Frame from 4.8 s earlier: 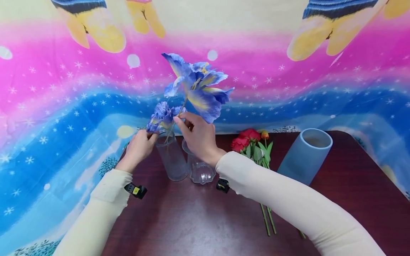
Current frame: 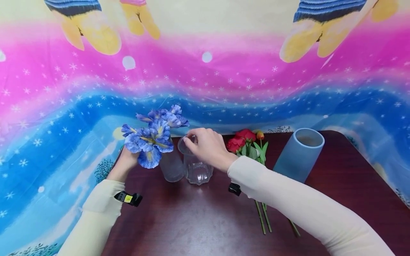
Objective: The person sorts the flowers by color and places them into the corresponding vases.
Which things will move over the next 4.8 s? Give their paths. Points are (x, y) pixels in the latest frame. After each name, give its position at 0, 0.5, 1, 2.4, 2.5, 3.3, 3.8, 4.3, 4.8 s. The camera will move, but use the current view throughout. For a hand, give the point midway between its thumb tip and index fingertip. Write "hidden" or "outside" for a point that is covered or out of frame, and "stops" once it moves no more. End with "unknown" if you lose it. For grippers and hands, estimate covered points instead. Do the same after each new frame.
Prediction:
right hand: (186, 139) (196, 138) (208, 143) (227, 155) (228, 156) (239, 162) (246, 167) (249, 172) (250, 181)

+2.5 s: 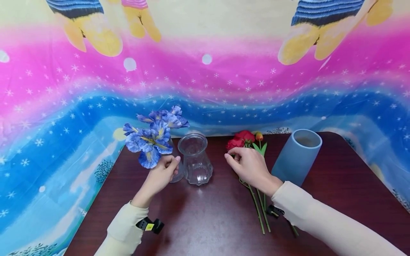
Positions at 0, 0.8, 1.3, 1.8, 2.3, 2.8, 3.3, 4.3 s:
red rose with leafy stem: (250, 186) (250, 186) (250, 186) (250, 186) (250, 186) (250, 186) (250, 186) (240, 167)
left hand: (180, 165) (183, 156) stops
right hand: (228, 156) (238, 162) (245, 168) (248, 173) (249, 182) (250, 185) (252, 185) (253, 181)

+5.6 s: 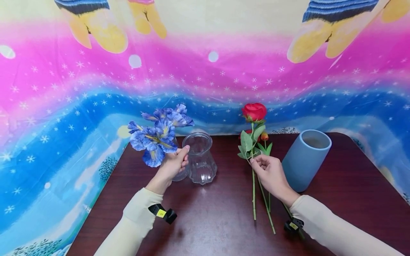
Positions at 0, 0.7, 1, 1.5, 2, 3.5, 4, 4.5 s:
red rose with leafy stem: (252, 155) (258, 142) (263, 135) (269, 125) (274, 119) (269, 104) (256, 106) (246, 108)
right hand: (253, 163) (258, 151) (262, 145) (265, 136) (265, 128) (252, 112) (241, 113) (233, 117)

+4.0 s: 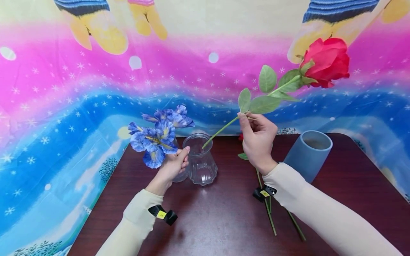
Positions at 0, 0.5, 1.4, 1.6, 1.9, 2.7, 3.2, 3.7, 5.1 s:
red rose with leafy stem: (256, 107) (246, 109) (226, 116) (221, 118) (215, 121) (205, 130) (201, 133) (200, 134) (200, 136)
right hand: (242, 114) (233, 118) (218, 125) (215, 126) (211, 130) (204, 139) (201, 143) (200, 144) (203, 131)

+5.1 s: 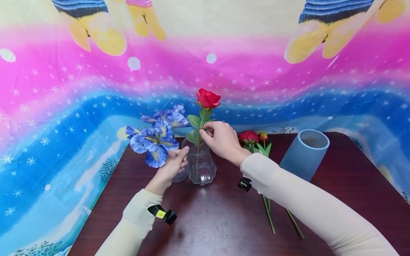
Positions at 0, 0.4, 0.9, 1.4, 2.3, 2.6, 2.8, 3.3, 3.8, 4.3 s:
right hand: (202, 131) (208, 130) (217, 134) (226, 137) (243, 145) (247, 148) (248, 152) (252, 166) (258, 178) (262, 182)

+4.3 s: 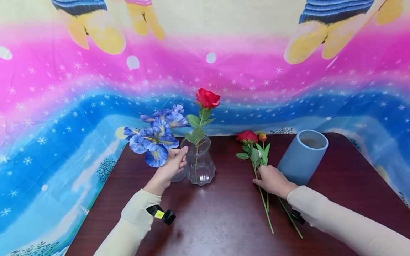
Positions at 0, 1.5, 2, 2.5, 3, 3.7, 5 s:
red rose with leafy stem: (256, 171) (252, 170) (249, 169) (245, 167) (244, 164) (244, 158) (249, 138)
right hand: (261, 182) (259, 180) (254, 180) (246, 179) (243, 177) (241, 172) (243, 155)

